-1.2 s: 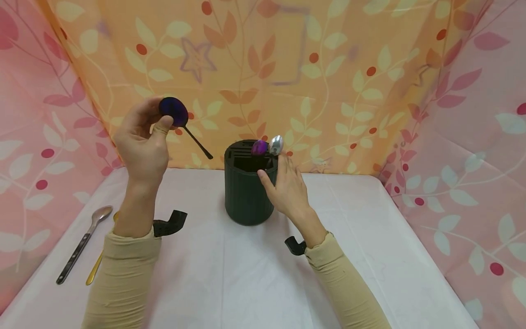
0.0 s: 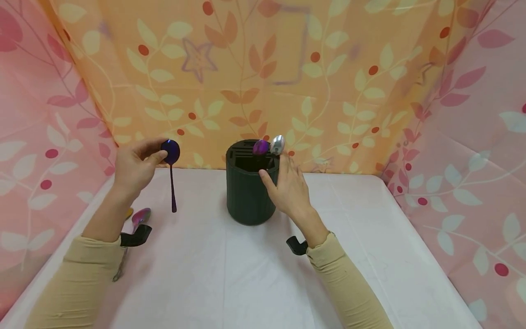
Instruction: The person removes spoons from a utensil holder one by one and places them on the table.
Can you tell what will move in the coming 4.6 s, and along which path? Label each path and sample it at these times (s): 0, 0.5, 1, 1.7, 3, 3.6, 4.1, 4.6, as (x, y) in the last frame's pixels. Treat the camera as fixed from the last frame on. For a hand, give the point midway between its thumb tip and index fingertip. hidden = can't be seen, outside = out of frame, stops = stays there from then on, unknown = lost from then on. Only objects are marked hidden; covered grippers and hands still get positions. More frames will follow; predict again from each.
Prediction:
dark purple spoon: (172, 174) (160, 196) (154, 218) (152, 232) (148, 241) (149, 241) (151, 233) (151, 233)
left hand: (164, 146) (162, 163) (159, 183) (159, 196) (155, 208) (159, 204) (171, 174) (200, 154)

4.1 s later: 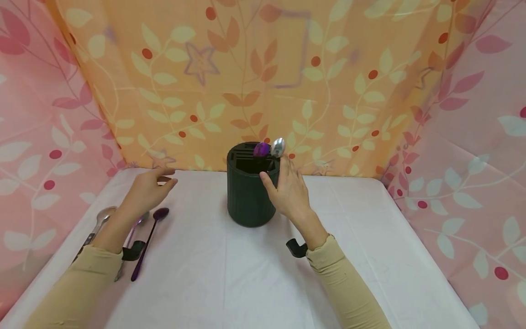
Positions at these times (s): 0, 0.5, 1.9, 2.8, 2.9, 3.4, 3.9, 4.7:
iridescent purple-blue spoon: (262, 150) (262, 150) (264, 150) (256, 145) (253, 144) (238, 132) (221, 128) (181, 132)
left hand: (173, 175) (202, 156) (258, 146) (248, 142) (246, 140) (229, 124) (200, 110) (147, 111)

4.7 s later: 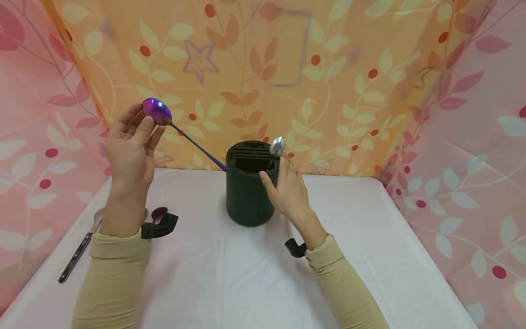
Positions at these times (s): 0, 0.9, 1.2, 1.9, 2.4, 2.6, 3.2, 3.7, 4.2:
iridescent purple-blue spoon: (180, 131) (178, 199) (177, 220) (174, 237) (172, 240) (172, 240) (171, 241) (170, 242) (174, 215)
left hand: (145, 109) (170, 165) (174, 184) (174, 202) (174, 206) (175, 207) (170, 210) (169, 213) (170, 200)

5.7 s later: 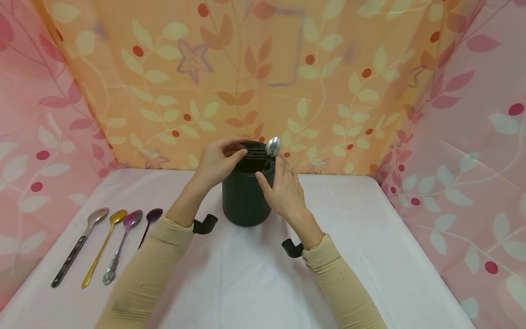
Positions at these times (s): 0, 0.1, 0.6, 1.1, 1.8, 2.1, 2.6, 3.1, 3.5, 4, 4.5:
silver spoon with pink handle: (274, 146) (274, 146) (274, 146) (274, 147) (268, 147) (261, 150) (253, 146) (240, 132) (224, 128) (203, 137) (197, 172)
left hand: (245, 146) (250, 144) (268, 140) (272, 141) (266, 140) (260, 136) (246, 122) (221, 105) (198, 99) (177, 107) (181, 141)

